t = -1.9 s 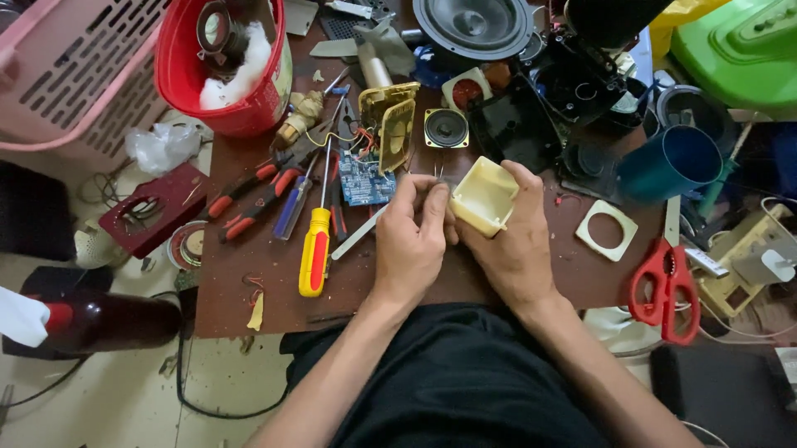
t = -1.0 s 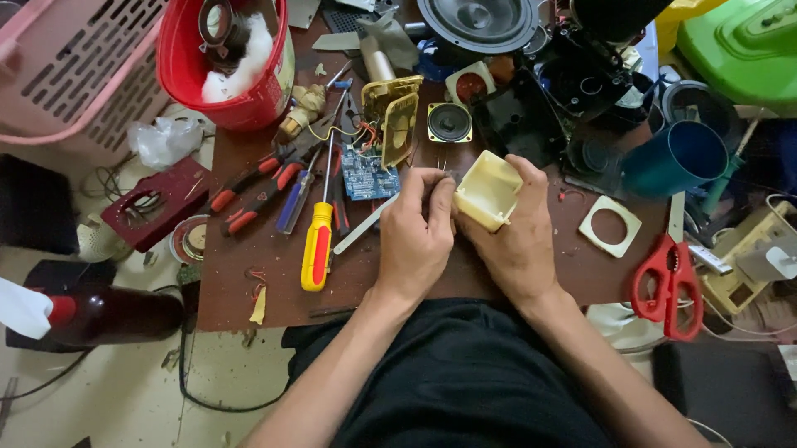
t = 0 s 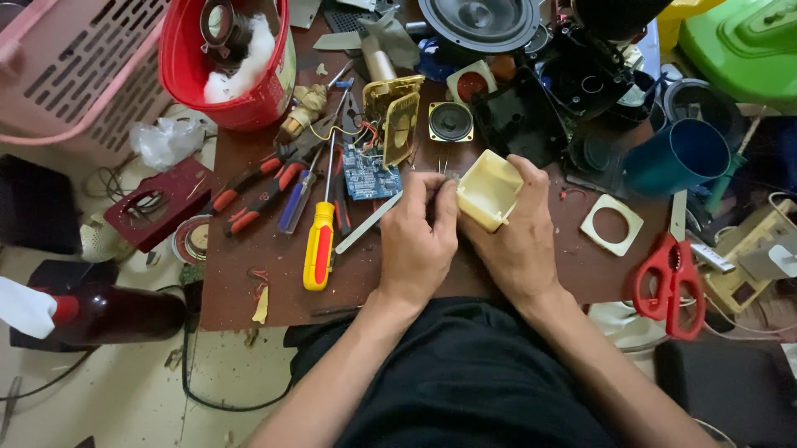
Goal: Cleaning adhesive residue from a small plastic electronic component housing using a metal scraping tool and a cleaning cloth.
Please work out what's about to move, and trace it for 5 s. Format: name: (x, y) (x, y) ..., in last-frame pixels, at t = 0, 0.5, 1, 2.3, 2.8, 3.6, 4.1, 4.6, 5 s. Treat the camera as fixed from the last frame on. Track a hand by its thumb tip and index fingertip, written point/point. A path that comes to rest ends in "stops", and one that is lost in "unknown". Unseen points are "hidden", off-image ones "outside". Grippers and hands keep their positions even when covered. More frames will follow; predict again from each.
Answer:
small grey scrap: (451, 177) (449, 177) (450, 177) (446, 177) (462, 191) (468, 183) (446, 179) (453, 184) (449, 180)
left hand: (452, 182)/(449, 183) (447, 182)/(446, 185) (448, 182)/(447, 184) (444, 179)/(446, 183) (458, 190)/(460, 195) (468, 183)/(464, 188) (444, 181)/(448, 189) stops

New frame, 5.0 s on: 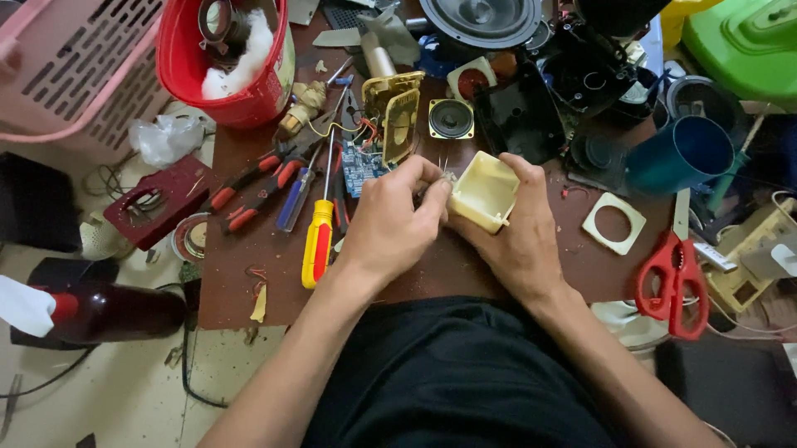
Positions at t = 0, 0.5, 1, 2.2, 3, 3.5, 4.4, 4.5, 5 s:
cream plastic housing: (484, 192) (485, 192) (490, 188) (507, 205) (509, 207) (509, 205) (505, 199) stops
small grey scrap: (448, 178) (450, 181) (447, 187) (484, 160) (490, 163) (487, 158) (481, 159) stops
left hand: (444, 183)/(450, 189) (446, 182)/(449, 189) (447, 191)/(452, 198) (484, 165)/(488, 171) (490, 167)/(492, 173) (483, 162)/(487, 169) (479, 166)/(473, 167) stops
right hand: (452, 220)/(506, 153) (453, 219)/(507, 154) (457, 212)/(519, 151) (502, 199)/(510, 175) (504, 196)/(517, 185) (498, 195)/(518, 183) (489, 195)/(515, 185) stops

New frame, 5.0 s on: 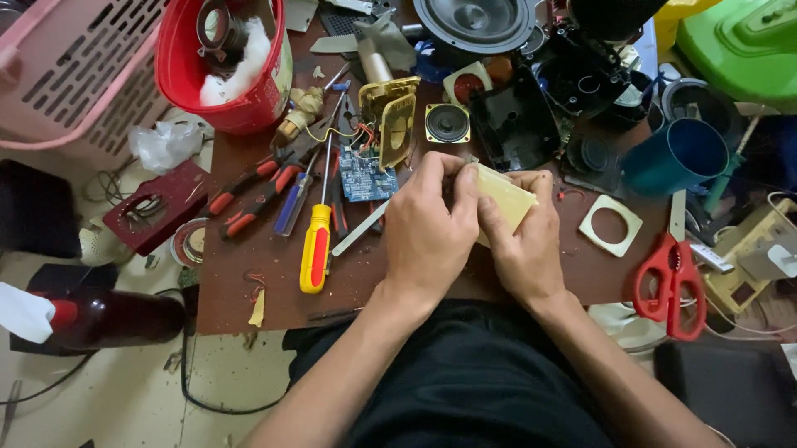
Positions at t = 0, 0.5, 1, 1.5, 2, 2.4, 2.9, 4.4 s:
cream plastic housing: (502, 202) (501, 202) (503, 202) (502, 203) (491, 207) (488, 189) (488, 200) (482, 197)
small grey scrap: (472, 161) (472, 161) (475, 163) (476, 163) (449, 174) (439, 164) (470, 168) hidden
flat metal scraping tool: (370, 220) (370, 220) (370, 220) (370, 220) (370, 220) (370, 220) (370, 220) (389, 220)
left hand: (470, 169)/(465, 172) (471, 170)/(466, 171) (475, 171)/(466, 172) (475, 171)/(466, 170) (450, 174)/(447, 181) (439, 170)/(440, 170) (465, 173)/(471, 175) (388, 235)/(376, 221)
right hand: (485, 198)/(510, 189) (485, 199)/(509, 190) (485, 199)/(510, 188) (485, 201)/(509, 190) (475, 206)/(513, 179) (456, 212)/(515, 162) (452, 219)/(485, 165) (452, 216)/(504, 150)

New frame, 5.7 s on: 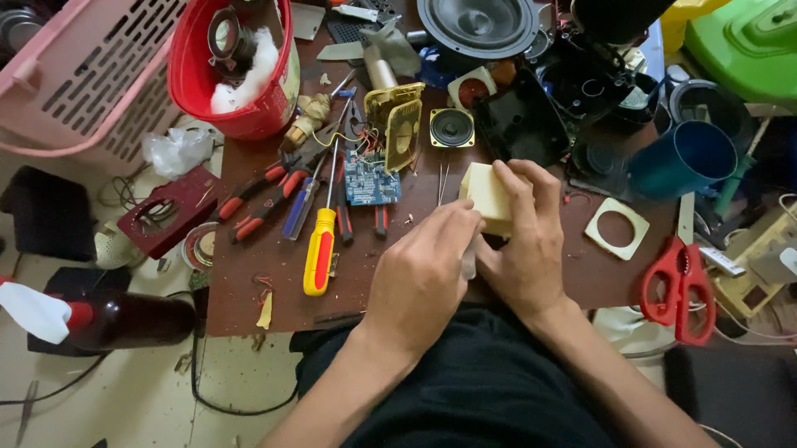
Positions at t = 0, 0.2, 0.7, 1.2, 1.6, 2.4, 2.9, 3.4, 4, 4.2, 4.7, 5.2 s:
flat metal scraping tool: (470, 254) (477, 258) (461, 255) (459, 264) (457, 269) (462, 254) (463, 250) (459, 252) (459, 252) (460, 249) (460, 253) (466, 260)

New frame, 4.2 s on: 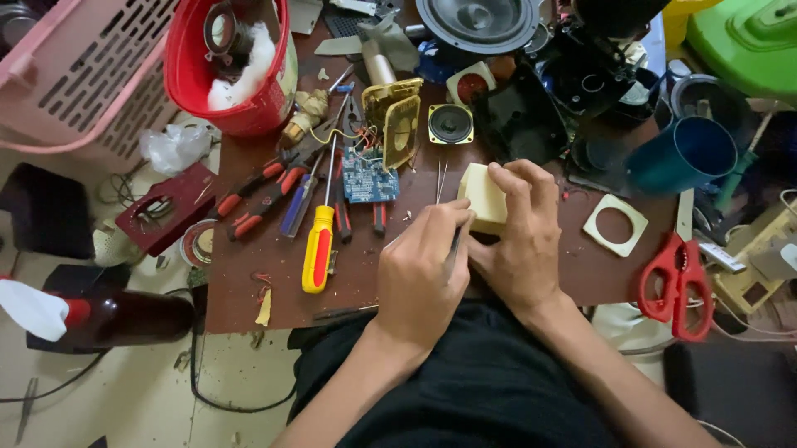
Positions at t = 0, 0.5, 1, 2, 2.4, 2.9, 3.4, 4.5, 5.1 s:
flat metal scraping tool: (455, 246) (453, 251) (459, 258) (455, 261) (461, 246) (455, 246) (456, 249) (448, 254) (454, 267)

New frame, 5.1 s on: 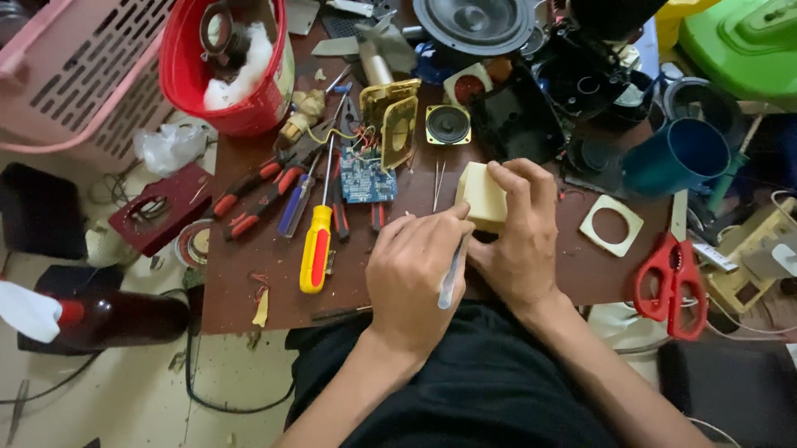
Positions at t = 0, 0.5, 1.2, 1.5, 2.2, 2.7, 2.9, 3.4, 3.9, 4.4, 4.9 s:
flat metal scraping tool: (453, 268) (453, 269) (444, 259) (448, 268) (456, 261) (444, 269) (447, 265) (449, 260) (445, 251) (444, 270) (445, 264)

